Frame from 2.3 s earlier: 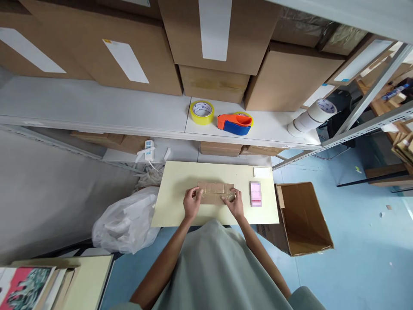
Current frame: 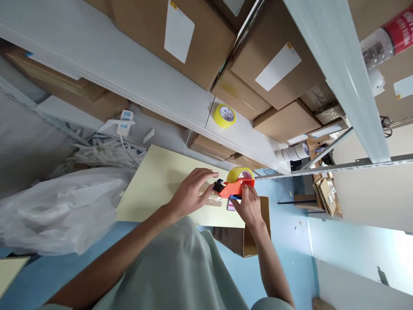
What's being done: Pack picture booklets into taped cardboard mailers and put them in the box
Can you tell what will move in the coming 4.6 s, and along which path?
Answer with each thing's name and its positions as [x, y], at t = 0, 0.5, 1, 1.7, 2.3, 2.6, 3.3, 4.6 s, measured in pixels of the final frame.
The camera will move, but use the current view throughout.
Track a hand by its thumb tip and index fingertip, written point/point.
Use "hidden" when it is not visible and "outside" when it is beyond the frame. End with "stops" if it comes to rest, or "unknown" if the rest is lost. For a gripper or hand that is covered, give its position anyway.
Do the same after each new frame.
small taped cardboard mailer box: [212, 199] [212, 199] [212, 199] [212, 199] [201, 192] [201, 191] [201, 191] [210, 194]
orange and blue tape dispenser: [235, 185] [226, 198] [217, 223] [236, 204] [223, 193] [220, 193] [219, 197] [222, 204]
left hand: [213, 184]/[220, 177] [205, 191]/[205, 194] [194, 206]/[192, 212] [180, 191]/[181, 193] [190, 187]/[187, 191] [187, 189]/[189, 188] [196, 196]/[199, 185] [200, 190]/[196, 186]
right hand: [231, 195]/[235, 185] [219, 210]/[225, 198] [210, 228]/[221, 222] [222, 210]/[235, 212] [209, 196]/[224, 197] [208, 198]/[223, 198] [207, 200]/[223, 200] [224, 204]/[232, 210]

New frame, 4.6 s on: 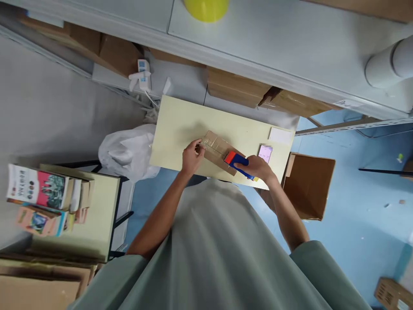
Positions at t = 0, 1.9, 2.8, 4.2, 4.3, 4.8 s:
small taped cardboard mailer box: [217, 151] [220, 163] [195, 142] [194, 146] stops
orange and blue tape dispenser: [239, 163] hidden [226, 159] [234, 161] stops
left hand: [205, 145]/[204, 140] [209, 155]/[202, 160] [177, 152]/[179, 149] [219, 146]/[220, 132] stops

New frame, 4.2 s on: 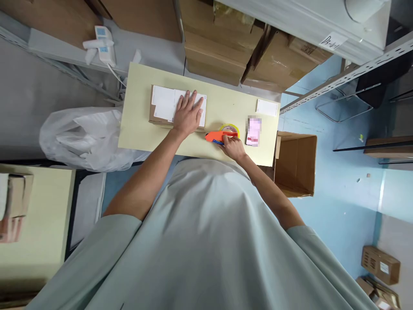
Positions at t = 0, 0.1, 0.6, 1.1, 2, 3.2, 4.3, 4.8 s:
orange and blue tape dispenser: [223, 135] [222, 135] [222, 134] [218, 137] [206, 143] [219, 117] [193, 140] [217, 117]
left hand: [205, 111]/[204, 98] [205, 111]/[204, 98] [204, 112]/[206, 98] [202, 110]/[202, 99] [198, 119]/[202, 115] [199, 121]/[202, 119] [199, 111]/[199, 104] [198, 111]/[198, 105]
right hand: [219, 144]/[224, 138] [218, 143]/[223, 137] [217, 141]/[223, 137] [213, 145]/[220, 140] [212, 147]/[207, 147] [224, 123]/[218, 121] [198, 144]/[194, 145] [220, 123]/[216, 122]

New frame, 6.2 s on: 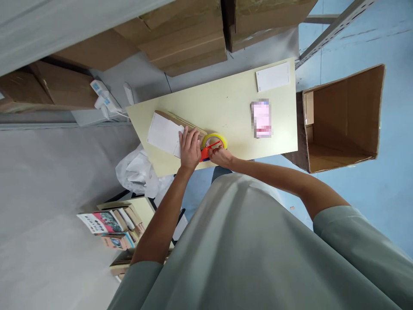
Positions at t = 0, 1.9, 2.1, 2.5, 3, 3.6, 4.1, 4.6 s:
small taped cardboard mailer box: [174, 136] [172, 138] [167, 140] [124, 175] [124, 175] [177, 140] [176, 141] [180, 145]
orange and blue tape dispenser: [212, 147] [216, 110] [220, 116] [175, 34] outside outside stops
left hand: [200, 141]/[201, 131] [203, 143]/[201, 130] [204, 143]/[199, 128] [182, 118]/[163, 88] [94, 95]/[16, 22] [162, 121]/[151, 112] [157, 138]/[154, 132] [160, 146]/[164, 148]
right hand: [215, 154]/[213, 154] [213, 124]/[213, 123] [213, 128]/[221, 121] [160, 70]/[187, 41] outside [203, 135]/[205, 138] [210, 147]/[212, 142] [212, 138]/[214, 137]

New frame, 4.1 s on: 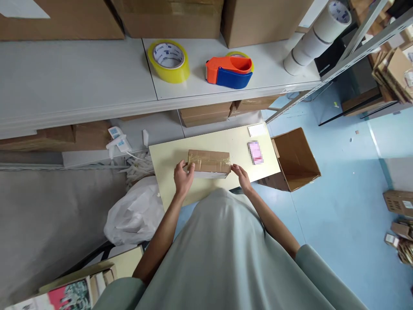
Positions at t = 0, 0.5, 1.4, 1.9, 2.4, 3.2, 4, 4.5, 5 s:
small taped cardboard mailer box: [209, 164] [209, 168] [212, 172] [214, 173] [223, 152] stops
white shipping label: [257, 130] [257, 130] [257, 130] [257, 130] [257, 130] [257, 130] [255, 128] [256, 127] [247, 127]
left hand: [192, 164]/[187, 160] [192, 170]/[192, 173] [198, 172]/[191, 172] [199, 171]/[195, 174] [209, 168]/[210, 169] [240, 148]/[238, 133] [249, 142]/[246, 130] [250, 137]/[246, 130] [243, 124]/[242, 131]
right hand: [237, 164]/[231, 165] [235, 160]/[231, 162] [226, 169]/[229, 169] [229, 173]/[231, 173] [242, 158]/[239, 153] [265, 136]/[262, 135] [264, 131]/[260, 130] [264, 126]/[260, 130] [251, 128]/[249, 132]

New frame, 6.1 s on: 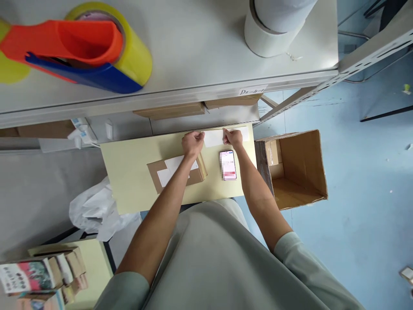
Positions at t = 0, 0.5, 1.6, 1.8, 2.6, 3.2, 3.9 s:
white shipping label: [214, 138] [210, 141] [214, 191] [213, 195] [212, 197] [213, 198] [198, 213]
left hand: [203, 133]/[204, 137] [198, 138]/[200, 143] [194, 200]/[194, 187] [197, 205]/[199, 207] [197, 210]/[199, 215] [197, 215]/[196, 219] [202, 217]/[205, 219]
right hand: [223, 128]/[225, 137] [224, 129]/[225, 137] [227, 188]/[227, 188] [228, 188]/[227, 189] [227, 189]/[226, 190] [228, 189]/[228, 191] [201, 220]/[200, 215]

